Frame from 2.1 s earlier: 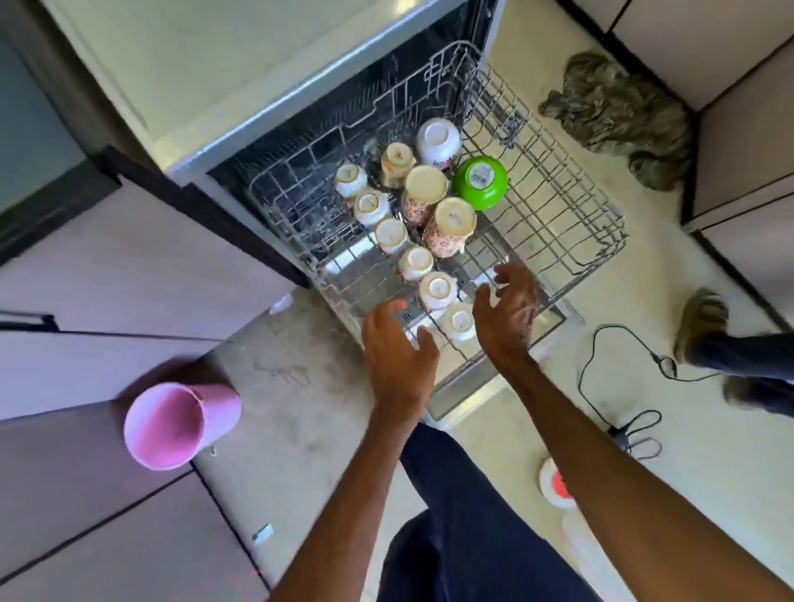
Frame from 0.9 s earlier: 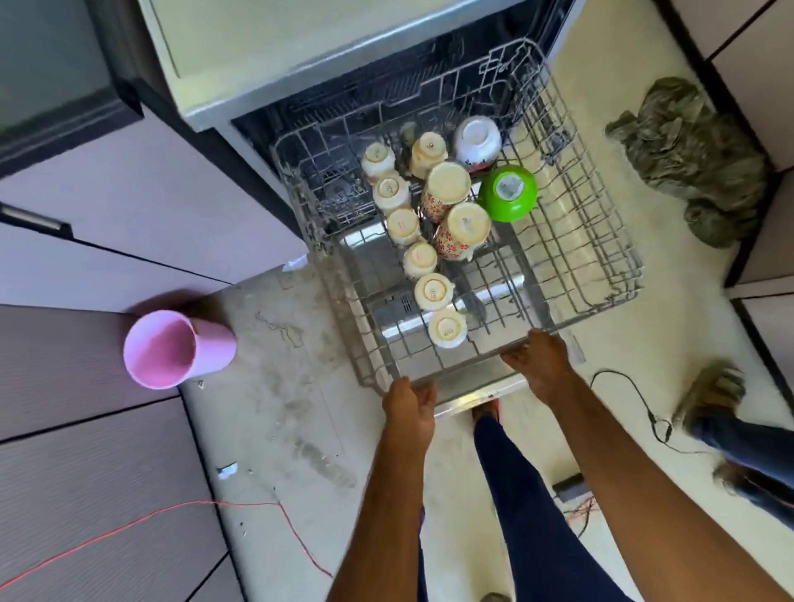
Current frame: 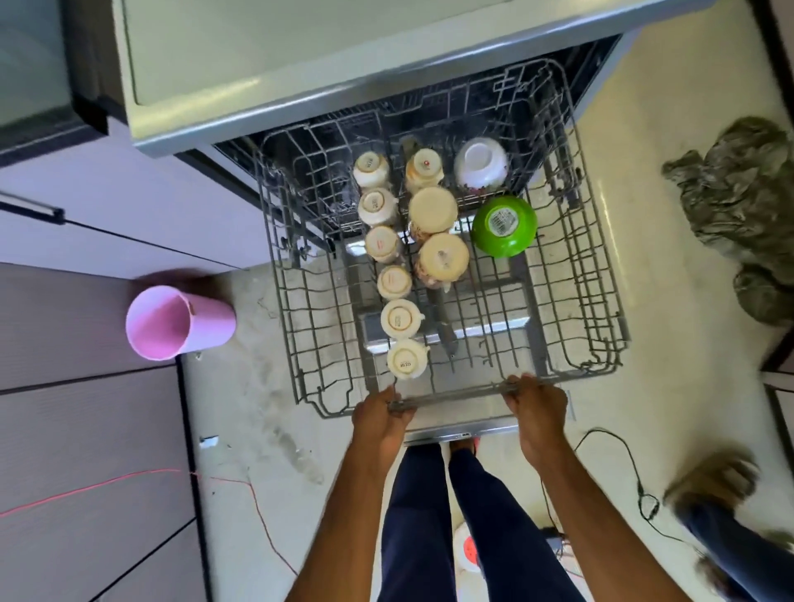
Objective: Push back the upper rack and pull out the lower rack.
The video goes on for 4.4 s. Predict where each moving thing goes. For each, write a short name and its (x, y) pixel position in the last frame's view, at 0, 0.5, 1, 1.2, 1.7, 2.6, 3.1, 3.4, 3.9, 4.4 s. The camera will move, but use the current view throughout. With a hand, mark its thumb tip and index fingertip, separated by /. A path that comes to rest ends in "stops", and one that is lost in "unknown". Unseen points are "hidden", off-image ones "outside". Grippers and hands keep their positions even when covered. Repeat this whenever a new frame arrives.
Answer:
upper wire dishwasher rack: (440, 248) (426, 176) (403, 131) stops
lower wire dishwasher rack: hidden hidden (403, 188) (403, 188) (403, 188) (403, 188) (415, 203) (428, 248) (434, 285) (438, 285)
left hand: (400, 396)/(398, 391) (381, 286)/(381, 284) (352, 177)/(348, 160) (358, 179)/(353, 162) (358, 194)/(344, 172) (407, 227)/(402, 180) (416, 266)/(413, 230) (433, 358)/(432, 324) (441, 405)/(441, 383) (399, 404)/(404, 388)
right hand: (517, 380)/(514, 380) (495, 271)/(490, 271) (444, 144)/(438, 143) (425, 159)/(432, 140) (443, 179)/(429, 154) (432, 238)/(433, 185) (432, 254)/(431, 228) (457, 341)/(449, 324) (467, 397)/(463, 382) (468, 390)/(461, 382)

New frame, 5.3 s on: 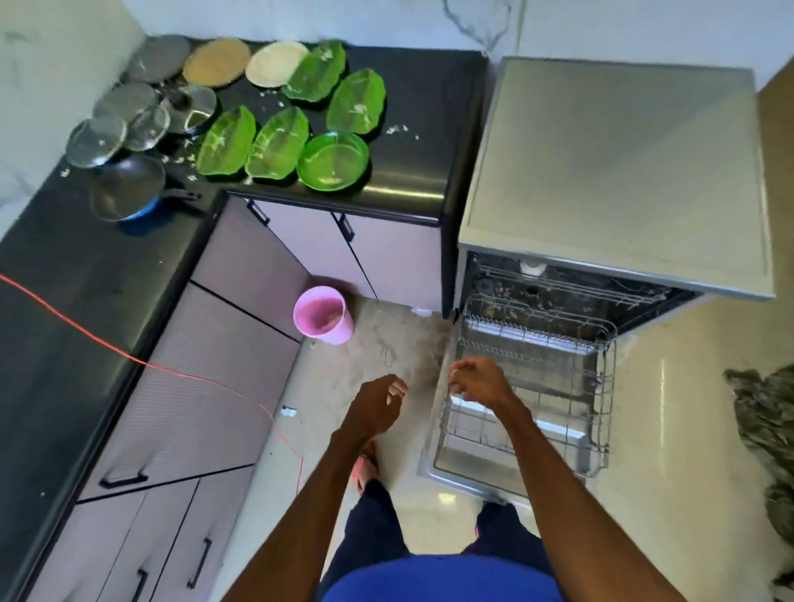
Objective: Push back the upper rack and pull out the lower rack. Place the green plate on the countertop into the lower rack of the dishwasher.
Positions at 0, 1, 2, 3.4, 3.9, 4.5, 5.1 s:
green leaf-shaped plate: (356, 103) (356, 103) (356, 103) (353, 96) (362, 85) (369, 82) (366, 152)
green leaf-shaped plate: (278, 144) (278, 144) (278, 144) (264, 106) (296, 108) (301, 89) (292, 125)
left hand: (394, 399)/(406, 397) (252, 280)/(259, 267) (264, 172)/(274, 171) (240, 109)/(243, 115) (268, 111)/(267, 112) (257, 100)/(258, 107) (254, 134)/(256, 144)
right hand: (453, 382)/(450, 380) (324, 239)/(318, 237) (333, 151)/(332, 149) (359, 107)/(357, 106) (363, 72)/(366, 67) (369, 95)/(369, 75) (373, 151)/(378, 139)

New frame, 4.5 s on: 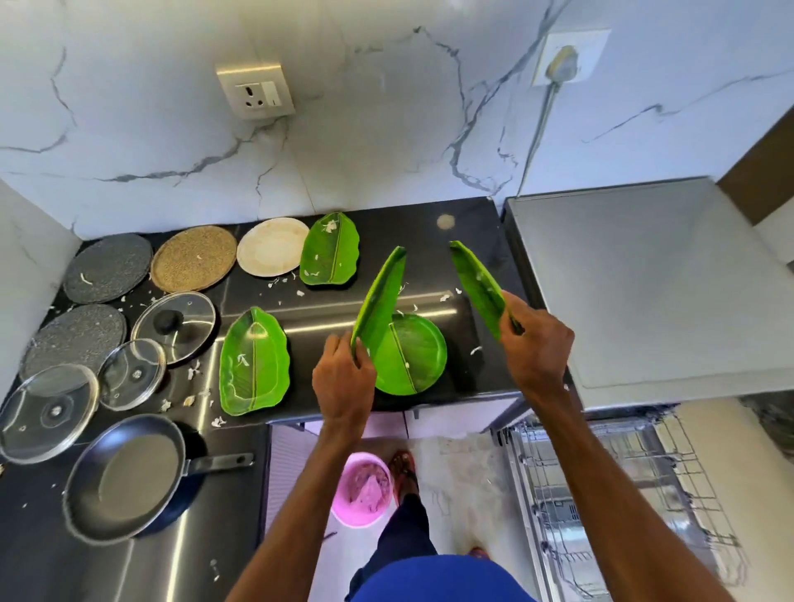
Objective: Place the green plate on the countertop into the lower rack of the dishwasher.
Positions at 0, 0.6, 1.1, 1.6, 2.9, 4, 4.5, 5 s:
green leaf-shaped plate: (480, 288) (517, 372) (606, 498) outside (670, 583) (621, 520) (649, 516) (641, 510)
green leaf-shaped plate: (380, 302) (387, 353) (507, 425) (591, 529) (620, 514) (609, 511) (608, 502) (610, 503)
left hand: (355, 342)/(354, 347) (366, 386)/(372, 399) (465, 432)/(465, 446) (555, 521)/(546, 540) (582, 517)/(585, 523) (574, 520)/(575, 525) (573, 512)/(575, 517) (573, 512)/(575, 517)
right hand: (511, 315)/(505, 294) (559, 387)/(556, 370) (638, 550)/(643, 538) outside outside (653, 558)/(651, 540) (683, 545)/(675, 536) (679, 545)/(673, 532)

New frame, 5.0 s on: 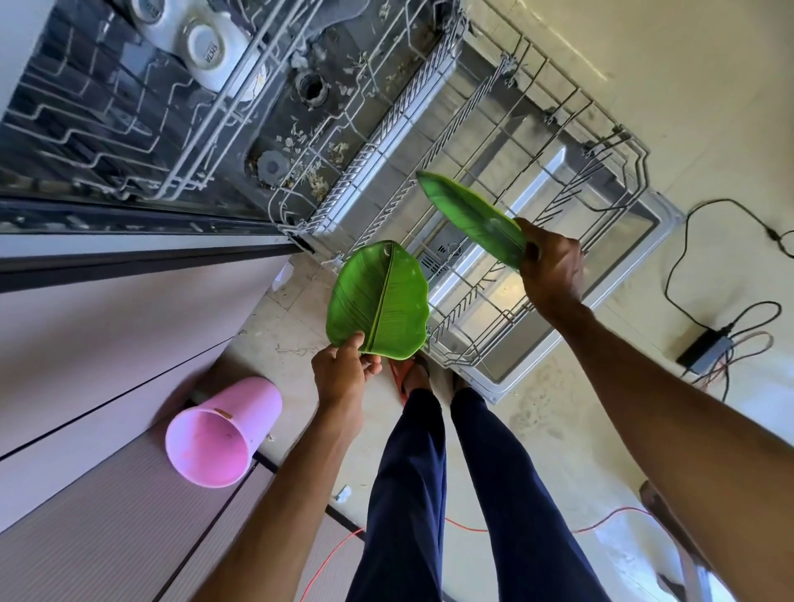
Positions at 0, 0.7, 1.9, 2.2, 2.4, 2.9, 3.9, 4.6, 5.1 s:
green leaf-shaped plate: (471, 220) (471, 253) stops
green leaf-shaped plate: (378, 300) (389, 297) (487, 216) (479, 226) (478, 235) (486, 239) (478, 263) stops
left hand: (361, 337)/(363, 346) (369, 332)/(370, 343) (443, 295)/(460, 293) (439, 297)/(456, 294) (444, 296)/(460, 294) (448, 299)/(465, 296) outside outside outside
right hand: (531, 236)/(521, 219) (511, 281)/(520, 274) (533, 236)/(524, 202) (526, 245)/(512, 226) (516, 267)/(518, 246) (542, 268)/(536, 245) outside outside outside

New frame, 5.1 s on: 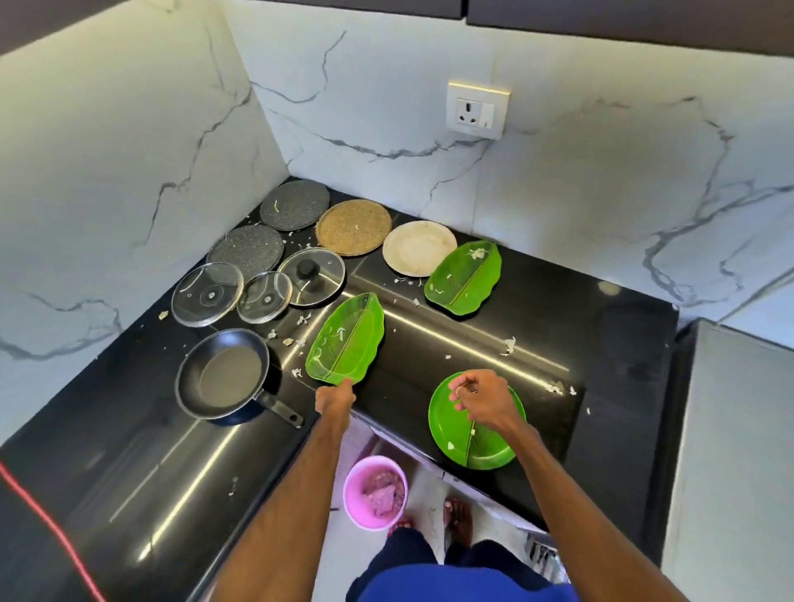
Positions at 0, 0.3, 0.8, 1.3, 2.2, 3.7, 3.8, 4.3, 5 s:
green leaf-shaped plate: (346, 339) (346, 330) (386, 304) (366, 331) (365, 342) (410, 424) (433, 467) outside outside
green leaf-shaped plate: (464, 277) (464, 277) (464, 277) (464, 277) (483, 271) (532, 505) (539, 565) outside outside
left hand: (352, 381)/(347, 396) (348, 358)/(349, 367) (367, 321)/(363, 312) (360, 355)/(360, 363) (362, 363)/(364, 370) (377, 510)/(382, 479) (395, 560)/(405, 510) outside outside
right hand: (464, 394)/(452, 394) (471, 379)/(460, 376) (473, 347)/(461, 346) (466, 314)/(469, 320) (496, 304)/(507, 307) (516, 577)/(542, 558) outside outside outside

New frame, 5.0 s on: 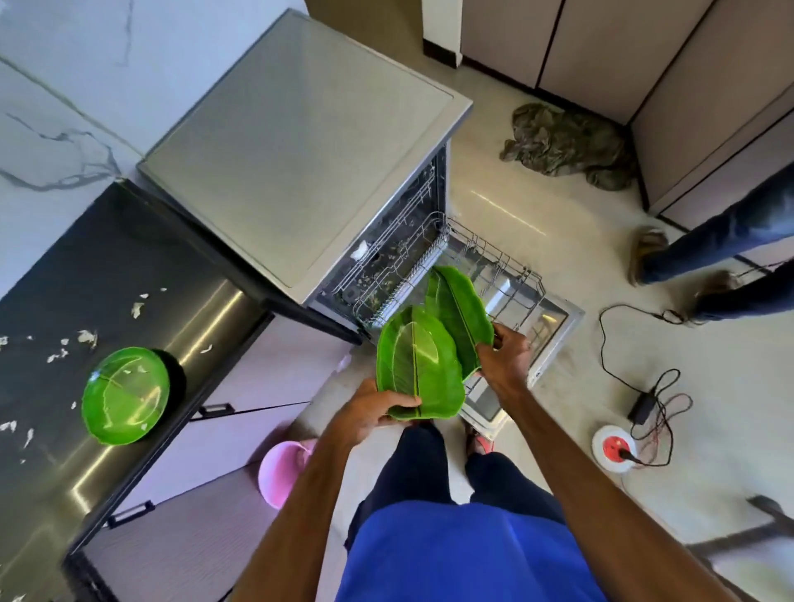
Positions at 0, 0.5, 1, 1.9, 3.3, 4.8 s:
green leaf-shaped plate: (419, 364) (441, 309) (435, 292) (436, 290) (450, 290) (487, 283)
green leaf-shaped plate: (460, 314) (487, 298) (489, 289) (477, 307) (482, 313) (483, 302)
left hand: (419, 403)/(412, 388) (436, 337)/(433, 329) (440, 320)/(434, 312) (441, 313)/(433, 310) (449, 315)/(447, 306) (465, 305)/(467, 305)
right hand: (484, 353)/(473, 336) (509, 318)/(508, 308) (511, 299)/(509, 292) (496, 321)/(492, 308) (497, 328)/(499, 322) (512, 288)/(504, 277)

